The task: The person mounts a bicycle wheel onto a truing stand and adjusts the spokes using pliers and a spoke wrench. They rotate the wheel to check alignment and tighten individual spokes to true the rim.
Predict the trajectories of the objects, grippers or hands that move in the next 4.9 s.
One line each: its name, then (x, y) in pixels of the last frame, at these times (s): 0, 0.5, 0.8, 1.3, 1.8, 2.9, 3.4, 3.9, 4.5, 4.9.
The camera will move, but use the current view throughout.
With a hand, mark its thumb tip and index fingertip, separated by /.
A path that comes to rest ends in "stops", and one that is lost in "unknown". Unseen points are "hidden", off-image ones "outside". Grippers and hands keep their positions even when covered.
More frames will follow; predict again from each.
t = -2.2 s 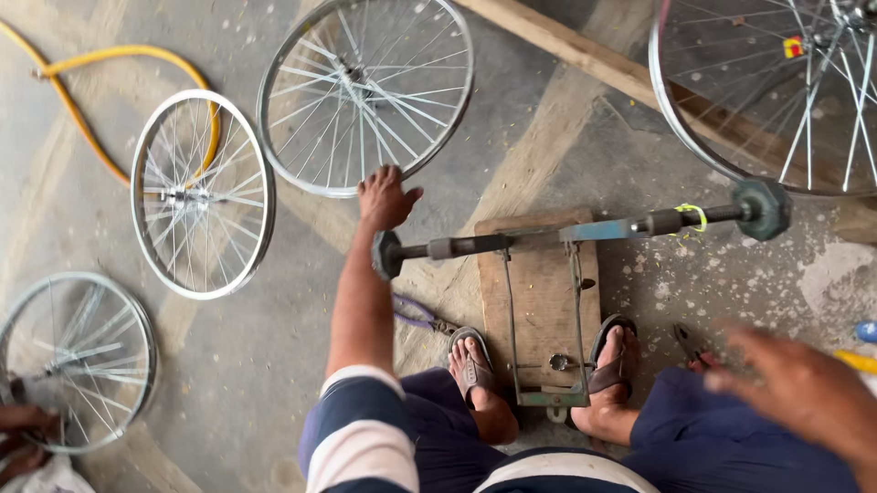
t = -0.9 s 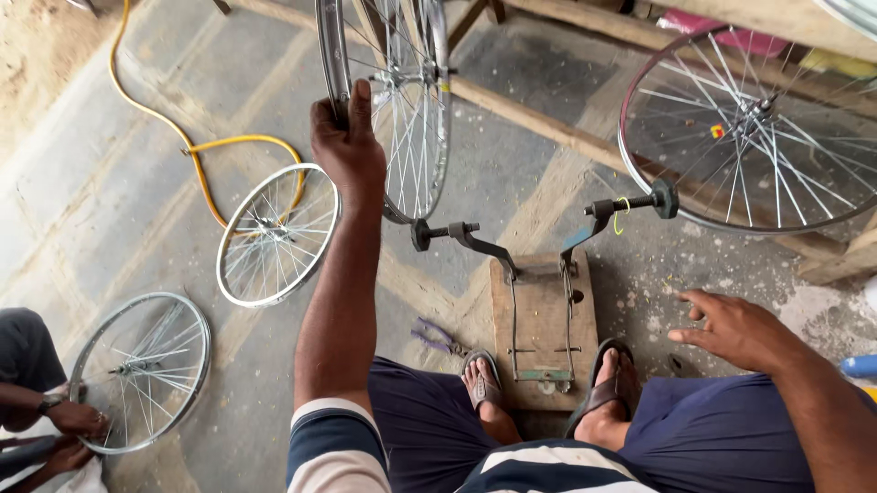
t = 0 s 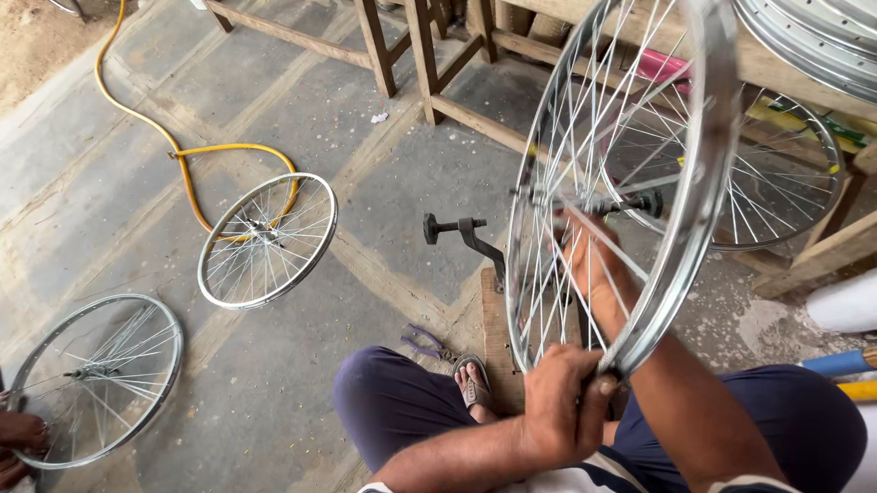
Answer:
silver spoked bicycle wheel: (610, 185) (609, 225) (602, 227) (591, 230) (598, 234) (595, 231) (585, 224) (559, 234) (540, 232) (531, 229)
left hand: (602, 377)/(603, 361) (478, 281)/(474, 276) (537, 340)/(523, 307) (568, 380)/(555, 337) (536, 319)/(523, 302) (526, 307)/(515, 297) (512, 274)/(504, 262) (545, 237)/(533, 202) (530, 236)/(520, 207) (529, 234)/(518, 200)
right hand: (577, 214)/(563, 214) (587, 243)/(580, 245) (580, 250)/(575, 254) (576, 259)/(575, 259) (582, 256)/(581, 260) (578, 246)/(579, 249) (569, 243)/(567, 239) (551, 253)/(546, 241) (585, 312)/(588, 300) (573, 351)/(571, 362)

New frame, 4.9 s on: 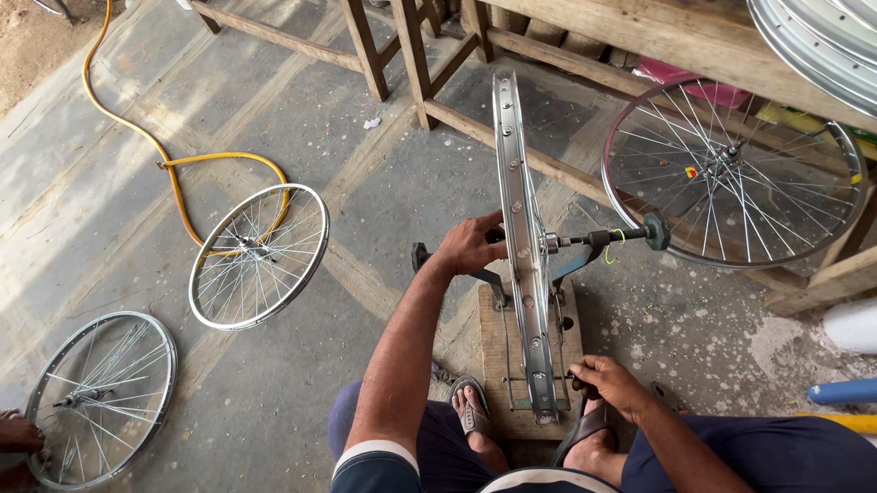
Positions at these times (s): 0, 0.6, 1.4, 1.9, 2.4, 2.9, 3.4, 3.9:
silver spoked bicycle wheel: (525, 244) (522, 243) (555, 249) (607, 297) (587, 253) (576, 242) (553, 244) (541, 247)
right hand: (573, 367)/(571, 379) (571, 373)/(571, 377) (547, 245)/(555, 231) (566, 281)/(572, 263) (559, 265)/(565, 245) (553, 262)/(555, 247) (530, 273)/(527, 258) (621, 263)/(625, 247)

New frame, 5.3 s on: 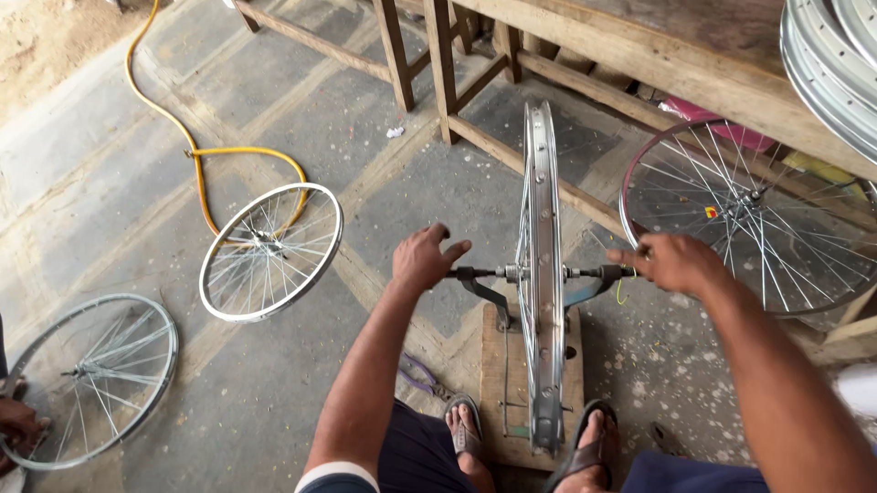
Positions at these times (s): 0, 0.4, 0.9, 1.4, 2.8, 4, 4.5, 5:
left hand: (475, 246)/(451, 237) (464, 250)/(445, 246) (461, 249)/(444, 244) (460, 245)/(446, 238) (455, 246)/(443, 241) stops
right hand: (616, 256)/(645, 252) (615, 255)/(651, 264) (613, 252)/(640, 249) (615, 239)/(642, 219) (614, 242)/(639, 249) (610, 242)/(634, 245) (610, 247)/(635, 252) (611, 242)/(634, 242)

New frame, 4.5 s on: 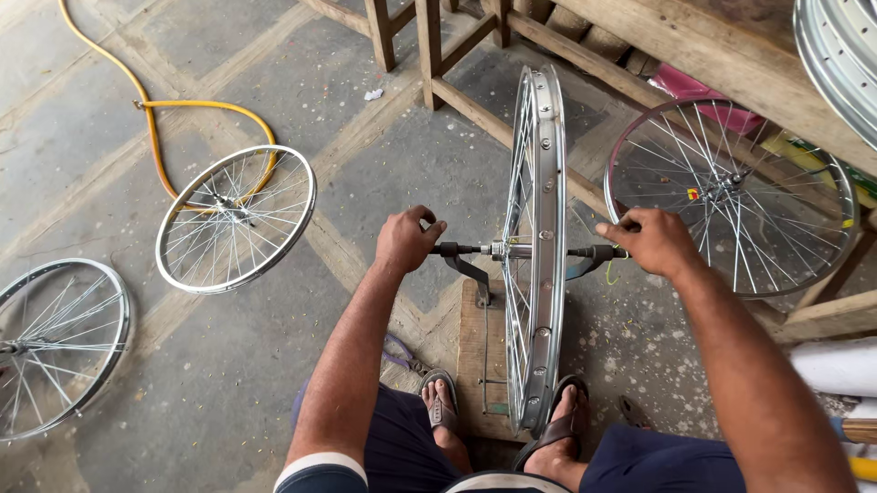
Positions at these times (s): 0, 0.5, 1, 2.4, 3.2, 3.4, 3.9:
left hand: (443, 228)/(431, 224) (443, 225)/(430, 224) (443, 225)/(432, 226) (449, 225)/(436, 224) (487, 256)/(480, 234) (486, 241)/(478, 220) (491, 248)/(482, 222)
right hand: (602, 236)/(627, 241) (605, 231)/(627, 231) (611, 228)/(631, 219) (607, 229)/(634, 232) (577, 247)/(579, 238) (588, 261)/(581, 217) (585, 244)/(584, 224)

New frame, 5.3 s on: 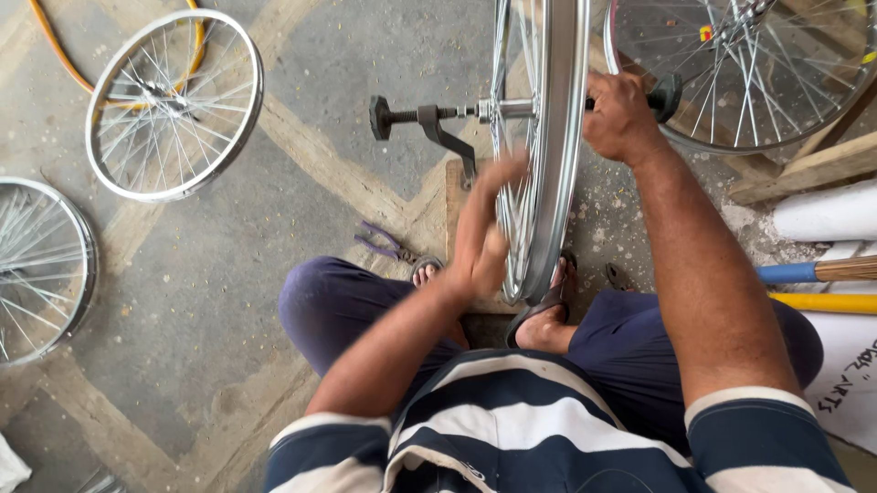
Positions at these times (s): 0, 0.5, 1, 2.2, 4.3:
silver spoked bicycle wheel: (540, 112) (559, 190) stops
left hand: (496, 237)/(514, 166) (488, 303)/(495, 284) (444, 233)/(439, 222) (472, 250)/(466, 260) (405, 88)/(393, 98)
right hand: (592, 100)/(573, 87) (587, 104)/(597, 98) (601, 153)/(612, 142) (538, 243)/(539, 227) unknown

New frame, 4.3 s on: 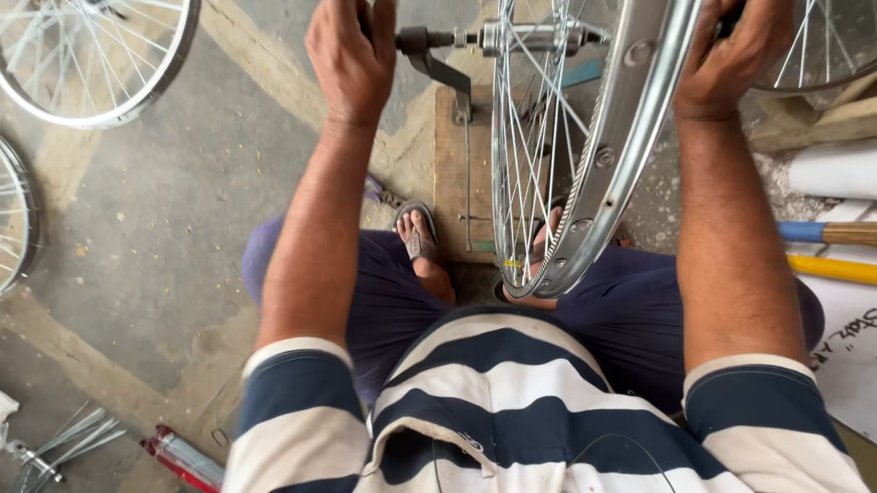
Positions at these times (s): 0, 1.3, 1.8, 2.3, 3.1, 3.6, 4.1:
silver spoked bicycle wheel: (582, 68) (560, 38) (581, 17) stops
purple-handled pliers: (380, 192) (380, 192) (380, 192) (390, 196) (300, 239) (197, 287) (319, 142)
red-handled pliers: (623, 237) (623, 237) (623, 237) (623, 237) hidden hidden (625, 181)
left hand: outside/(371, 7) (491, 234)/(489, 199) (256, 171)/(255, 171) (364, 259)/(360, 256) (363, 271)/(363, 268) (200, 280)/(200, 275) (360, 193)/(343, 133)

